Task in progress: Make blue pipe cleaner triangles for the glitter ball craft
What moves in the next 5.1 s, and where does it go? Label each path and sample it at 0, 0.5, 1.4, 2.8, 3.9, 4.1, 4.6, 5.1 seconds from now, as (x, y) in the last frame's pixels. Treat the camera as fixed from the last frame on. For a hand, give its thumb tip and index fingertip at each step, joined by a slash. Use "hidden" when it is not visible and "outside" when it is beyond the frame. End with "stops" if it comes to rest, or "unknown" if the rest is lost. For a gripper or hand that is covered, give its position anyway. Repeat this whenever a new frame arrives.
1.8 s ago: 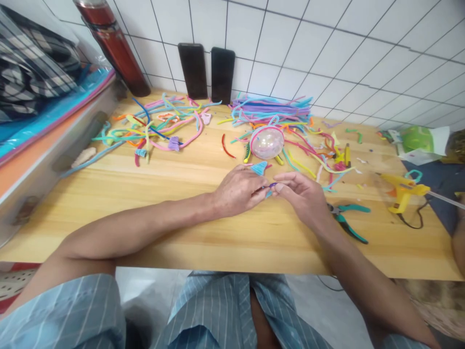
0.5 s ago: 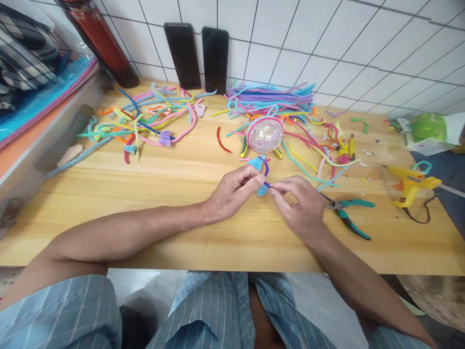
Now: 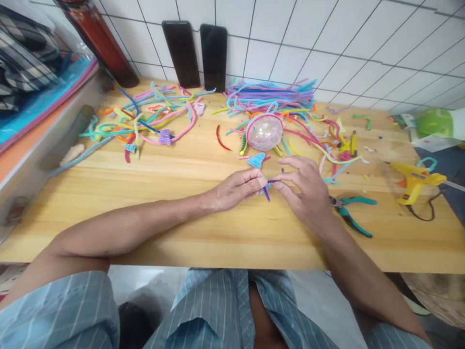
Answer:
left hand: (274, 180)/(259, 192) (274, 178)/(260, 184) (270, 180)/(270, 178) (267, 177)/(268, 174) (269, 180)/(266, 182) stops
right hand: (275, 181)/(271, 179) (274, 181)/(271, 184) (267, 183)/(270, 181) (269, 179)/(270, 176) (269, 184)/(271, 190) (268, 185)/(267, 192) (266, 185)/(271, 196) (263, 186)/(267, 196)

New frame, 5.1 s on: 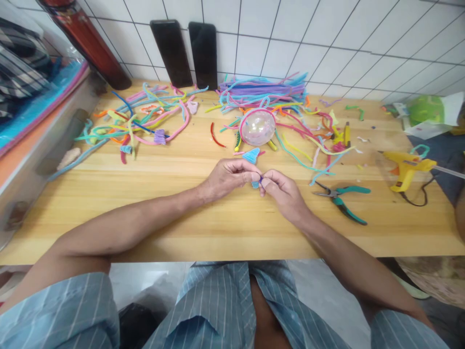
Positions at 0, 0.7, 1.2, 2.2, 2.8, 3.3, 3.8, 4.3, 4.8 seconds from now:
dark purple pipe cleaner: (260, 179) (257, 176) (261, 172) (257, 173) (257, 179) (257, 175) (263, 170) (262, 170) (262, 176)
left hand: (266, 178)/(260, 178) (268, 182)/(261, 181) (262, 164)/(257, 167) (269, 179)/(257, 179) (261, 175)/(253, 180) (262, 166)/(251, 179) (263, 169)/(255, 176) (263, 168)/(251, 175) (267, 175)/(256, 182)
right hand: (257, 180)/(262, 190) (259, 178)/(261, 193) (260, 180)/(264, 187) (265, 179)/(265, 188) (265, 179)/(264, 185) (264, 178)/(264, 184) (254, 179)/(260, 182) (261, 173)/(265, 173) (262, 169)/(267, 177)

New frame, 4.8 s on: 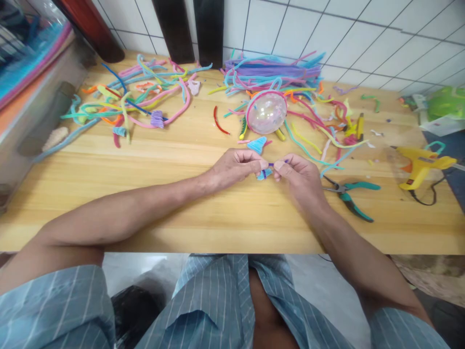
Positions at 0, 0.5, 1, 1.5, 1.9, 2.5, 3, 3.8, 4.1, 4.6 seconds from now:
dark purple pipe cleaner: (268, 167) (270, 164) (267, 163) (276, 157) (278, 164) (279, 169) (278, 175) (279, 177) (282, 173) (284, 179)
teal-handled pliers: (347, 192) (347, 192) (347, 200) (334, 175) (295, 179) (284, 178) (279, 179) (283, 182) (284, 182) (285, 186)
left hand: (275, 165)/(261, 173) (272, 167)/(266, 172) (269, 165)/(264, 169) (276, 157)/(269, 168) (277, 164)/(274, 175) (274, 167)/(272, 176) (272, 171)/(270, 178) (275, 174)/(271, 180) (280, 180)/(273, 184) (281, 188)/(273, 190)
right hand: (269, 160)/(273, 169) (338, 203)/(351, 182) (346, 208)/(349, 190) (347, 191)/(315, 179) (309, 194)/(291, 182) (297, 190)/(283, 187) (291, 190)/(277, 182) (288, 191)/(285, 191) (292, 193)/(282, 193) (277, 198)/(277, 195)

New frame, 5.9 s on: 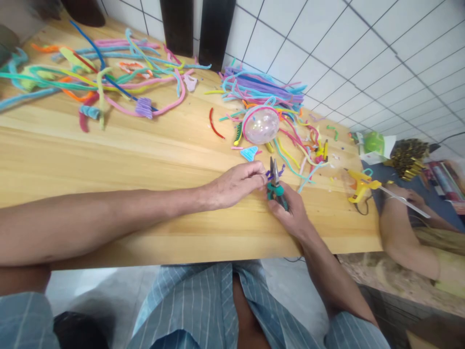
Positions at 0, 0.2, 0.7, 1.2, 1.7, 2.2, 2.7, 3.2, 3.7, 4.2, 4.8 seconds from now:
dark purple pipe cleaner: (271, 174) (271, 175) (272, 178) (271, 179) (269, 177) (269, 176) (273, 182) (274, 185) (267, 181) (267, 178) (265, 177)
teal-handled pliers: (275, 188) (275, 188) (277, 190) (278, 192) (302, 184) (328, 197) stops
left hand: (266, 180)/(259, 186) (266, 182)/(261, 186) (265, 184)/(261, 189) (264, 185)/(259, 189) (265, 183)/(259, 187) (266, 179)/(257, 185) (272, 184)/(261, 192) (272, 188)/(263, 193) (269, 176)/(262, 184) (266, 172)/(260, 177) (268, 176)/(260, 176)
right hand: (269, 200)/(268, 196) (269, 199)/(267, 196) (269, 201)/(269, 198) (271, 200)/(269, 200) (290, 195)/(286, 184) (320, 196)/(328, 190) (268, 188)/(267, 181) (264, 192)/(272, 186) (267, 183)/(270, 187) (270, 178)/(271, 175) (263, 176)/(265, 174)

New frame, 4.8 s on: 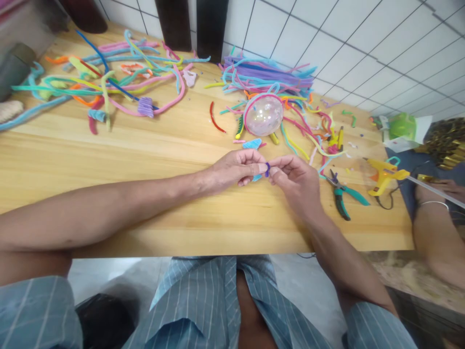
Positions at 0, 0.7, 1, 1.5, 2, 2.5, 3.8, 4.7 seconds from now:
left hand: (271, 169)/(262, 169) (267, 167)/(261, 168) (270, 171)/(262, 170) (267, 173)/(260, 174) (273, 171)/(261, 171) (273, 170)/(269, 165) (275, 170)/(263, 163) (274, 182)/(260, 178)
right hand: (266, 169)/(268, 166) (267, 171)/(267, 164) (264, 173)/(268, 167) (271, 174)/(265, 174) (269, 172)/(268, 164) (273, 166)/(277, 160) (267, 169)/(271, 166) (269, 174)/(266, 175)

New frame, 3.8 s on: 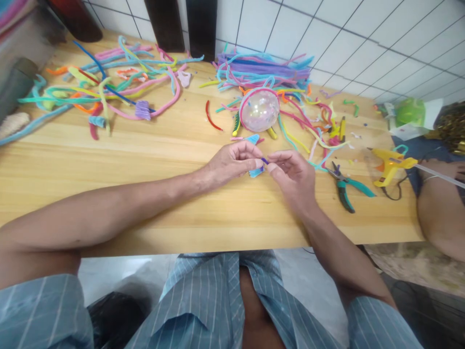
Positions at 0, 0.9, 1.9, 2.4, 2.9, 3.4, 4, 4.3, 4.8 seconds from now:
dark purple pipe cleaner: (264, 163) (263, 172) (262, 173) (264, 160) (264, 167) (263, 174) (264, 164) (265, 167) (266, 160)
left hand: (271, 164)/(260, 159) (272, 177)/(258, 174) (271, 175)/(259, 173) (269, 163)/(255, 164) (273, 170)/(259, 168) (272, 175)/(257, 175) (270, 164)/(259, 166) (270, 171)/(267, 166) (273, 164)/(260, 160)
right hand: (265, 165)/(269, 161) (267, 170)/(264, 171) (267, 171)/(263, 173) (273, 164)/(271, 161) (266, 167)/(265, 167) (269, 172)/(266, 176) (271, 165)/(274, 173) (268, 169)/(271, 174) (266, 165)/(267, 164)

